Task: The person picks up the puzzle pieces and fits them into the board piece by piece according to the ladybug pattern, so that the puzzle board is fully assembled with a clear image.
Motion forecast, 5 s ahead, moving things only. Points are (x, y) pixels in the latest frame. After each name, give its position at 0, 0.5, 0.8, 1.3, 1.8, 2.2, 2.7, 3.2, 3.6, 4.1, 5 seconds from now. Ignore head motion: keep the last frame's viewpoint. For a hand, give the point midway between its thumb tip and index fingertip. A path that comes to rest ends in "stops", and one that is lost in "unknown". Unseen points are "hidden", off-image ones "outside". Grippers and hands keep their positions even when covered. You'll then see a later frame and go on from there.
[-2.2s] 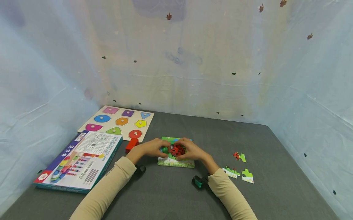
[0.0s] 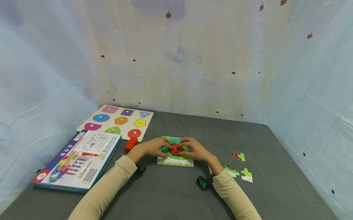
red and green puzzle piece: (238, 156) (238, 156) (238, 156) (238, 156) (238, 156) (238, 156) (238, 155) (238, 155) (235, 152) (214, 144) (186, 149)
right hand: (177, 151) (177, 152) (176, 152) (185, 148) (219, 145) (235, 148) (238, 155) (237, 156) (233, 153) (212, 145) (184, 151)

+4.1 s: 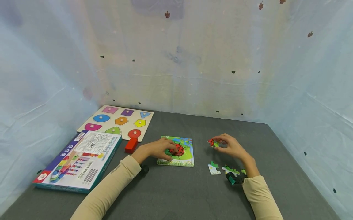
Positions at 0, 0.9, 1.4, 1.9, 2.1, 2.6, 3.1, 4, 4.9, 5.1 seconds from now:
red and green puzzle piece: (214, 144) (186, 149) stops
left hand: (173, 157) (173, 157) (174, 156) (174, 157) (174, 157) (174, 157) (174, 159) (162, 157) (161, 157) unknown
right hand: (212, 145) (184, 150) (182, 151) (182, 151) (182, 151) (184, 155) (185, 161) (185, 160) (209, 165) (211, 169)

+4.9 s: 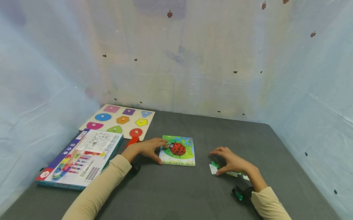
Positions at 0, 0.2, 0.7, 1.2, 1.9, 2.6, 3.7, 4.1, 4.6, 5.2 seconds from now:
white and dark green corner puzzle piece: (215, 168) (215, 168) (210, 166) (185, 159) (167, 155) stops
right hand: (210, 165) (212, 168) (206, 166) (182, 159) (163, 154) (164, 155) (167, 156) stops

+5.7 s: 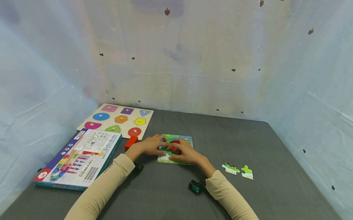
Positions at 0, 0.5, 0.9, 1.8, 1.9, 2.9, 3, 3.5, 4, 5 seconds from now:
right hand: (166, 155) (166, 155) (166, 156) (165, 155) (165, 155) (194, 151) (200, 152) (219, 157) (227, 167) (225, 168)

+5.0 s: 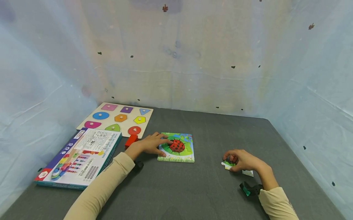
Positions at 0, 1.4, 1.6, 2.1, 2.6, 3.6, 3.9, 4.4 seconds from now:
green and white edge puzzle piece with red tip: (229, 164) (179, 151) (176, 153) stops
left hand: (167, 150) (167, 150) (167, 150) (167, 149) (169, 150) (171, 150) (173, 150) (176, 152)
right hand: (225, 166) (176, 152) (173, 154) (172, 155) (171, 156) (176, 148) (176, 148) (177, 146)

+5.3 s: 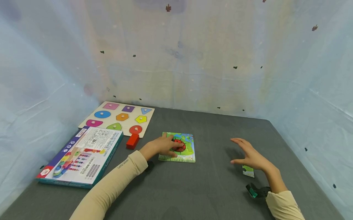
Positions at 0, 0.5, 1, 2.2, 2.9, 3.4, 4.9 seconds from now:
light green and white corner puzzle piece: (248, 171) (248, 171) (247, 169) (197, 151) (188, 153) stops
right hand: (228, 152) (243, 166) (245, 170) (195, 151) (184, 153) (184, 155) (186, 151)

